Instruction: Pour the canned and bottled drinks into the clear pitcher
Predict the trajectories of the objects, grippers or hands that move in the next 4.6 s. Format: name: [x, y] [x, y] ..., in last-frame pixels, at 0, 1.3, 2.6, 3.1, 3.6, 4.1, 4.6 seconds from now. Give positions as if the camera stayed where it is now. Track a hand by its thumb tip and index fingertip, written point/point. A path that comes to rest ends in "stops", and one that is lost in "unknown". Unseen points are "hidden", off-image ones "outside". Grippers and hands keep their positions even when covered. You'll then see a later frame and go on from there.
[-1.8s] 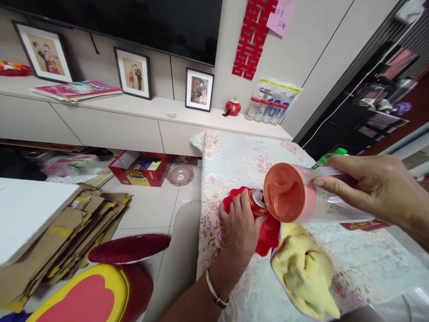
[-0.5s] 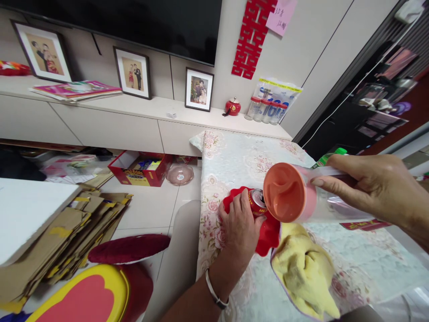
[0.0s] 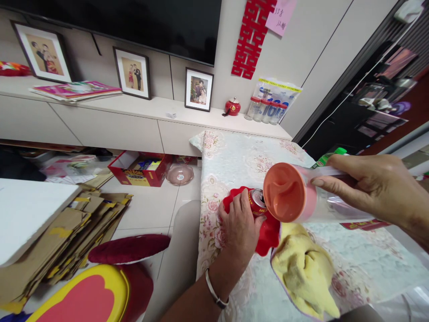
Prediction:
right hand: [316, 183]/[331, 185] [316, 181]/[330, 184] [314, 182]/[329, 184] [313, 183]/[323, 180] stops

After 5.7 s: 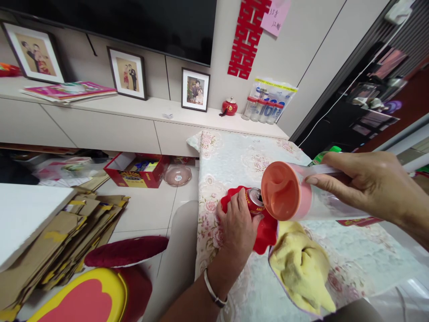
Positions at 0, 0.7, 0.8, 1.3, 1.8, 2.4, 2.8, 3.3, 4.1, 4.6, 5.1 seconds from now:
clear pitcher with orange lid: [314, 192] [315, 193] [315, 193] [315, 193] [315, 192] [314, 194] [315, 195] [313, 194] [309, 196] [312, 196] [340, 184]
right hand: [311, 181]/[328, 183] [307, 181]/[329, 183] [307, 180]/[329, 182] [303, 179]/[327, 182] [305, 180]/[330, 182] [316, 180]/[334, 186] [320, 181]/[340, 187] [317, 181]/[336, 186] [324, 182]/[339, 192] [327, 184]/[346, 196] [378, 171]/[382, 193]

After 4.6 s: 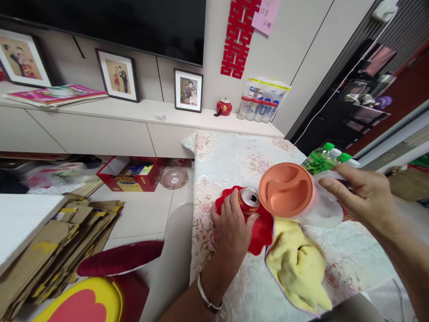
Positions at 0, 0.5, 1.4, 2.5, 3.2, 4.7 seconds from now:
clear pitcher with orange lid: [300, 194] [326, 181] [302, 176] [332, 180] stops
red drink can: [247, 203] [247, 205] [244, 205] [241, 203] [234, 200] [256, 213]
yellow cloth: [297, 264] [297, 264] [297, 264] [295, 260] [308, 215] [292, 224]
left hand: [248, 212]/[238, 191] [247, 211]/[238, 192] [246, 209]/[235, 192] [247, 208]/[235, 189] [251, 210]/[227, 187] [272, 220]/[254, 193]
right hand: [319, 181]/[338, 193] [369, 166]/[374, 188] [334, 173]/[327, 170] [308, 271]/[303, 248] [320, 224]/[316, 204] [289, 230]/[294, 206]

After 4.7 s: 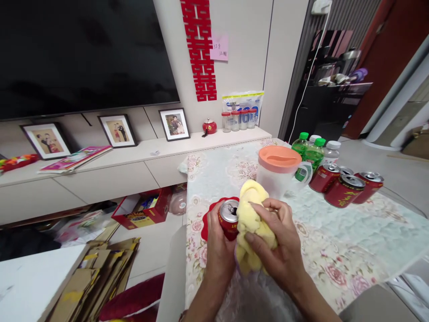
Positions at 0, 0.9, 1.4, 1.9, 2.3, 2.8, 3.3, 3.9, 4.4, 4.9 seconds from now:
red drink can: [229, 220] [249, 238] [242, 232] [246, 238] [241, 232] [242, 233] [251, 246] [233, 227] [245, 228] [240, 214]
yellow cloth: [253, 224] [271, 241] [271, 252] [275, 241] [273, 243] [274, 244] [280, 243] [255, 241] [265, 247] [263, 236]
left hand: [245, 224]/[226, 201] [270, 252]/[248, 217] [258, 239]/[237, 213] [261, 251]/[247, 217] [253, 241]/[238, 212] [253, 242]/[239, 214] [260, 271]/[256, 224] [258, 238]/[231, 205] [265, 239]/[237, 202] [255, 217]/[235, 196]
right hand: [250, 230]/[250, 206] [272, 226]/[255, 218] [272, 246]/[254, 234] [280, 236]/[259, 233] [275, 241]/[256, 234] [277, 243]/[256, 238] [283, 238]/[263, 229] [254, 231]/[251, 203] [264, 208]/[252, 202] [262, 239]/[264, 209]

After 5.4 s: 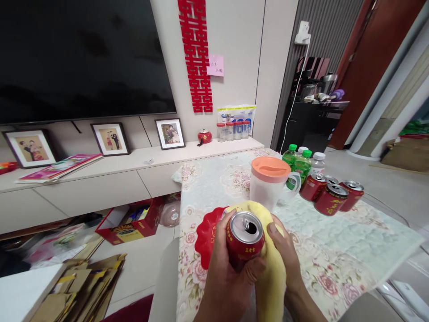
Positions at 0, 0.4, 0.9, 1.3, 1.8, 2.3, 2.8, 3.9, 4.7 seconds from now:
red drink can: [245, 240] [236, 234] [228, 223] [226, 225] [237, 239] [235, 231] [233, 239] [233, 242] [235, 249]
yellow cloth: [269, 258] [259, 265] [245, 263] [248, 252] [263, 259] [257, 256] [257, 254] [256, 255] [261, 264]
left hand: [259, 255]/[233, 212] [254, 241]/[225, 208] [244, 226]/[218, 204] [242, 226]/[221, 208] [254, 249]/[233, 215] [236, 236]/[223, 212] [235, 238]/[232, 218] [244, 245]/[228, 217] [242, 265]/[228, 221]
right hand: [266, 219]/[253, 211] [262, 220]/[240, 221] [255, 222]/[236, 215] [249, 248]/[248, 217] [262, 230]/[248, 216] [257, 248]/[257, 218] [256, 261]/[256, 226] [258, 254]/[254, 221] [257, 232]/[242, 220]

